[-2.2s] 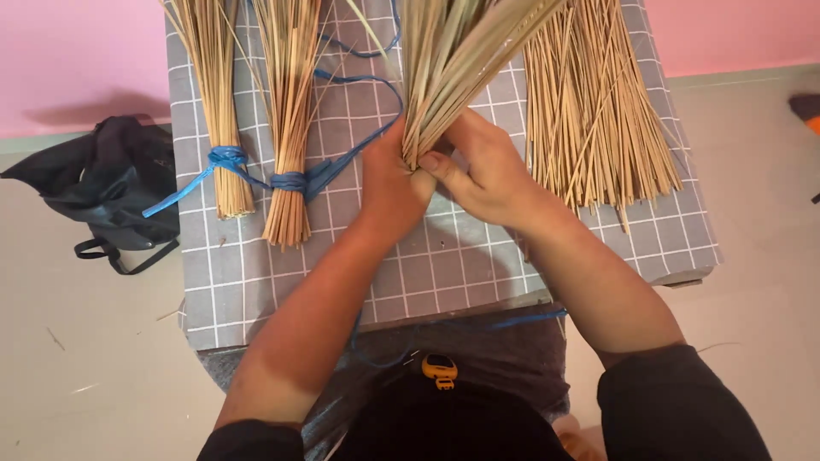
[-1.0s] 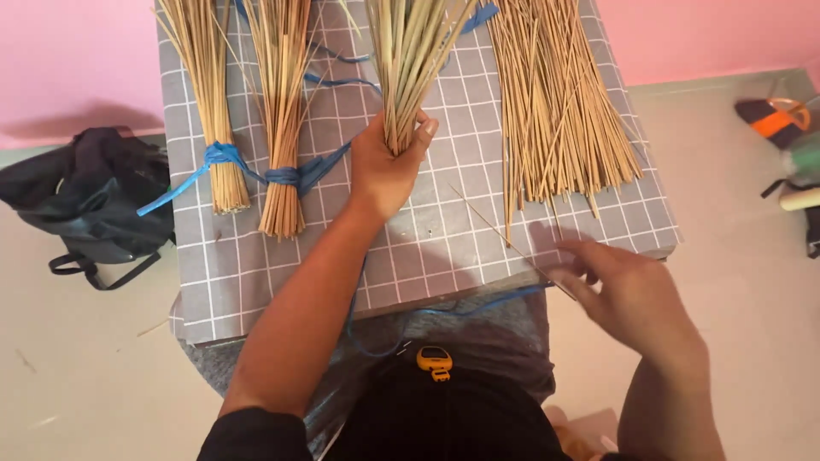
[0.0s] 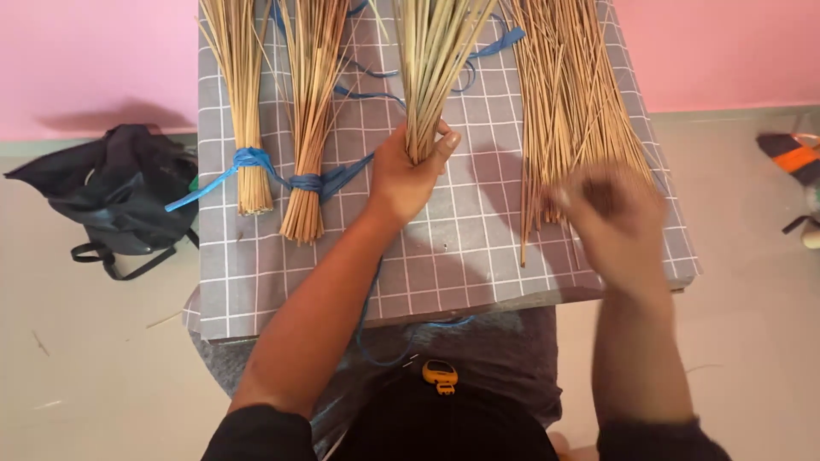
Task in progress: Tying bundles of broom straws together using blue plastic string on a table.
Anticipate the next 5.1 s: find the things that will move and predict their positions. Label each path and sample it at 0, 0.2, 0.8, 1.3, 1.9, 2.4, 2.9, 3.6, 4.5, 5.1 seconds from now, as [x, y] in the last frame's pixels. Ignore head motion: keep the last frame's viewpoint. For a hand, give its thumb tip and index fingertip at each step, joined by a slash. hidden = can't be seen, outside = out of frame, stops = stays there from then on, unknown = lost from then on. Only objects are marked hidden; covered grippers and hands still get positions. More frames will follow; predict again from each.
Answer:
greenish-tan bundle of broom straws: [432, 67] [432, 64] [448, 65] [431, 48] [418, 51] [429, 61] [435, 59] [450, 68] [444, 73] [445, 73]
short thin straw: [478, 146] [468, 109] [497, 112] hidden hidden hidden hidden hidden hidden hidden
single tan broom straw: hidden hidden hidden hidden hidden hidden [568, 79] [523, 86] [528, 85] hidden
left hand: [453, 137]/[445, 137] [457, 136]/[448, 133] [466, 144]/[456, 155] [460, 140]/[456, 148] [456, 132]/[451, 145] [455, 131]/[446, 140] [456, 135]/[449, 147] [466, 149]/[463, 143] [470, 157]/[470, 153] [469, 153]/[471, 146]
right hand: [557, 186]/[566, 192] [463, 114]/[467, 105] [515, 85]/[510, 93] [651, 55]/[648, 55] [586, 92]/[599, 111] [551, 115]/[558, 123] [561, 78]/[567, 80] [517, 95]/[528, 99] [511, 104]/[519, 101] [544, 103]/[554, 113]

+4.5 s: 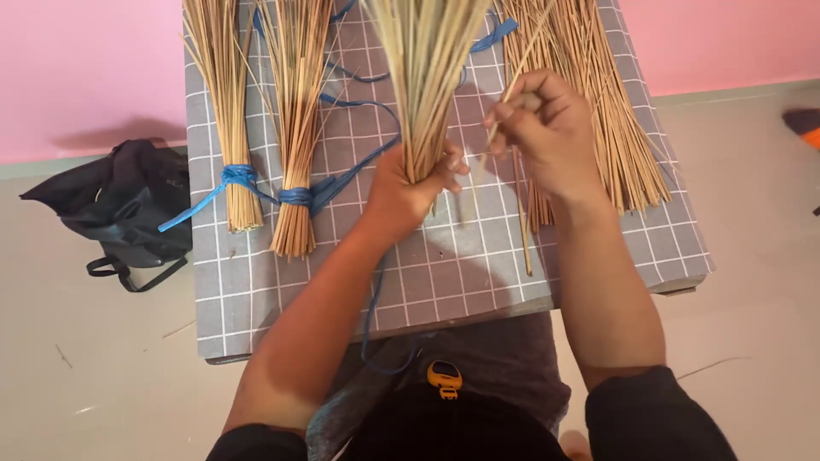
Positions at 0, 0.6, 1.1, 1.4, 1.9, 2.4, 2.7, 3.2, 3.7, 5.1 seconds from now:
greenish-tan bundle of broom straws: [424, 77] [423, 78] [406, 72] [408, 67] [410, 64] [443, 69] [495, 76] [490, 84] [474, 81] [445, 66]
single tan broom straw: [521, 215] [521, 215] [527, 216] [524, 192] [518, 137] [497, 107] hidden hidden hidden hidden
left hand: [457, 163]/[456, 158] [454, 159]/[456, 152] [446, 154]/[447, 145] [446, 154]/[448, 144] [447, 153]/[448, 141] [458, 165]/[464, 155] [470, 178]/[469, 174] [483, 194]/[478, 169] [465, 194]/[466, 178] [463, 176]/[467, 159]
right hand: [497, 106]/[504, 102] [535, 100]/[547, 110] [507, 158]/[517, 139] [506, 155]/[508, 135] [530, 112]/[520, 106] [503, 110]/[552, 57] [498, 125]/[516, 95] [410, 215]/[414, 161] [418, 185]/[418, 156] [565, 100]/[563, 105]

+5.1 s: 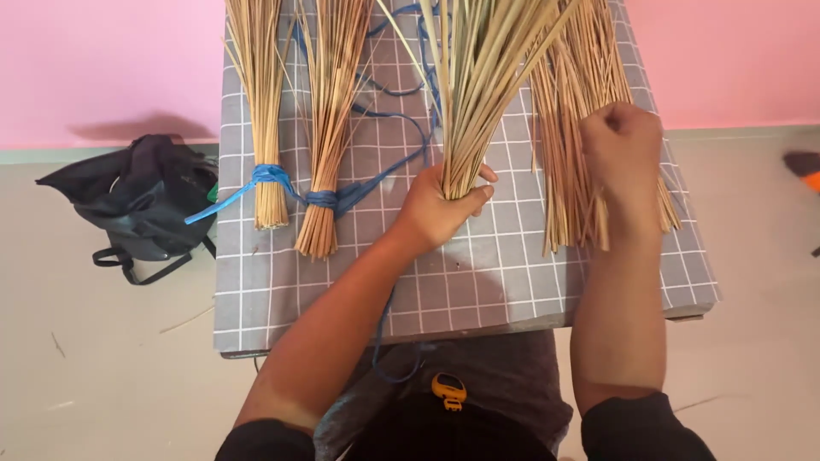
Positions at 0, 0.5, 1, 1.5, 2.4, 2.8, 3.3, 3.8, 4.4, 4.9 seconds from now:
greenish-tan bundle of broom straws: [478, 87] [467, 94] [510, 98] [564, 111] [448, 86] [452, 85] [468, 99] [474, 101] [471, 93] [467, 94]
single tan broom straw: [602, 134] [562, 110] [547, 120] hidden hidden hidden hidden hidden hidden hidden
single tan broom straw: hidden hidden hidden hidden hidden hidden [604, 135] [507, 148] hidden hidden
left hand: [487, 191]/[491, 175] [489, 189]/[494, 182] [506, 199]/[497, 202] [517, 221]/[510, 168] [476, 169]/[463, 159] [477, 170]/[461, 175] [485, 177]/[465, 192] [496, 182]/[485, 167] [484, 178]/[463, 187] [483, 175]/[462, 187]
right hand: [587, 126]/[584, 131] [553, 115]/[562, 111] [510, 163]/[518, 121] [448, 205]/[463, 196] [606, 127]/[630, 164] [602, 169]/[613, 179] [615, 122]/[612, 119] [492, 159]/[495, 152] [532, 157]/[537, 154] [538, 167]/[545, 141]

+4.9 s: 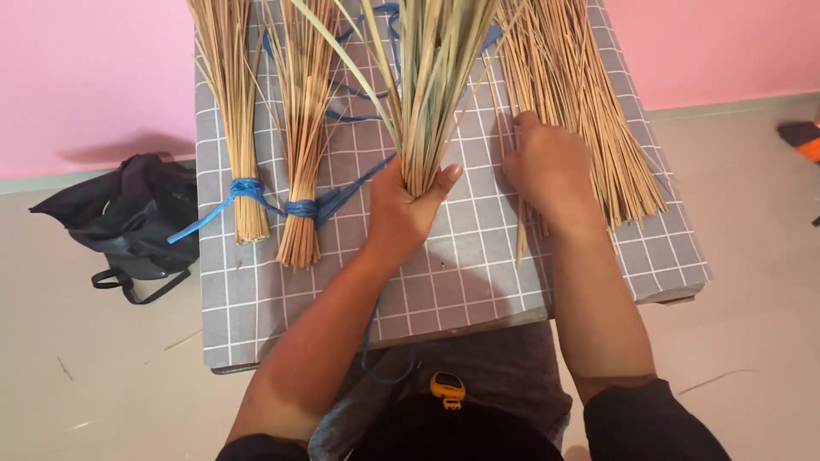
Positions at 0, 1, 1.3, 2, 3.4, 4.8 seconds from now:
greenish-tan bundle of broom straws: [430, 87] [415, 81] [407, 85] [446, 91] [532, 71] [299, 91]
single tan broom straw: hidden [643, 140] [557, 125] [523, 92] hidden hidden
left hand: [454, 168]/[435, 181] [446, 164]/[433, 175] [447, 160]/[429, 177] [467, 176]/[455, 168] [460, 203]/[444, 181] [396, 155]/[381, 148]
right hand: [516, 155]/[522, 128] [659, 98]/[632, 112] [555, 108]/[565, 94] [486, 131]/[493, 120] [412, 136]/[438, 117] [430, 127]/[412, 118]

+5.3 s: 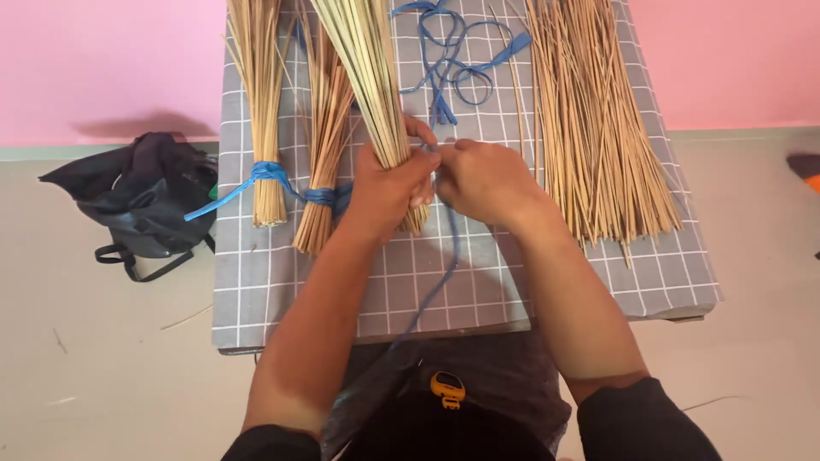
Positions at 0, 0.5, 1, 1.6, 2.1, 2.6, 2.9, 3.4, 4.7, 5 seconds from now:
greenish-tan bundle of broom straws: [369, 79] [360, 85] [395, 82] [421, 84] [355, 79] [531, 107] [477, 94] [561, 95] [526, 81] [541, 78]
blue plastic string: [451, 266] [414, 266] [468, 245] [553, 262] [477, 256] [494, 284] [470, 254] [454, 273] stops
left hand: [437, 153]/[436, 138] [423, 146]/[420, 130] [444, 166]/[437, 154] [467, 170]/[467, 154] [427, 146]/[430, 129] [502, 238]/[503, 227] [482, 187]/[482, 169] [491, 184]/[481, 146] [484, 183]/[462, 156] [485, 176]/[464, 143]
right hand: [445, 182]/[448, 171] [426, 175]/[431, 159] [509, 112]/[493, 102] [533, 141]/[514, 130] [471, 170]/[460, 176] [526, 111]/[494, 107] [587, 63]/[570, 62] [442, 186]/[445, 132] [430, 149]/[437, 145] [426, 152]/[434, 146]

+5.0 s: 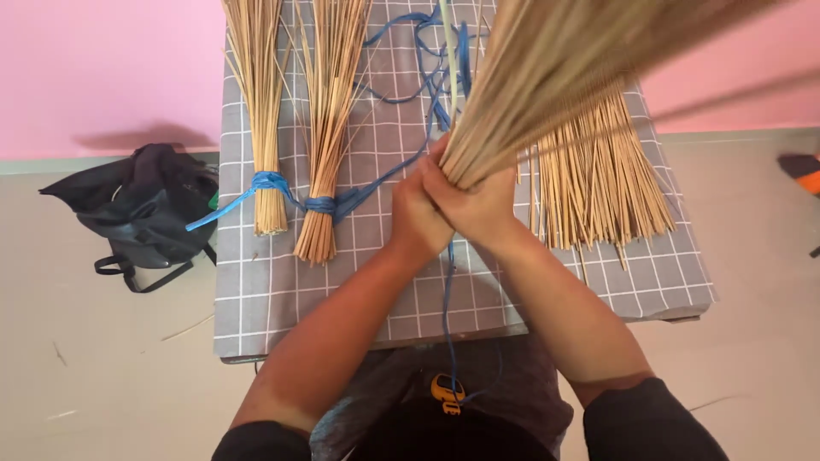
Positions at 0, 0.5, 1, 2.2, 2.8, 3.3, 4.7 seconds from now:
greenish-tan bundle of broom straws: [532, 83] [482, 74] [485, 70] [520, 97] [435, 88] [301, 75] [319, 58]
blue plastic string: [448, 279] [450, 276] [452, 274] [459, 287] [457, 266] [459, 241] [416, 268]
left hand: [480, 179]/[459, 147] [468, 183]/[455, 157] [464, 191]/[458, 166] [503, 238]/[495, 225] [478, 195]/[478, 195] [422, 133]/[430, 156] [439, 150]/[433, 163]
right hand: [422, 157]/[429, 152] [413, 160]/[423, 150] [420, 157]/[429, 146] [454, 211]/[426, 179] [488, 110]/[471, 123] [445, 153]/[449, 150] [408, 207]/[426, 221]

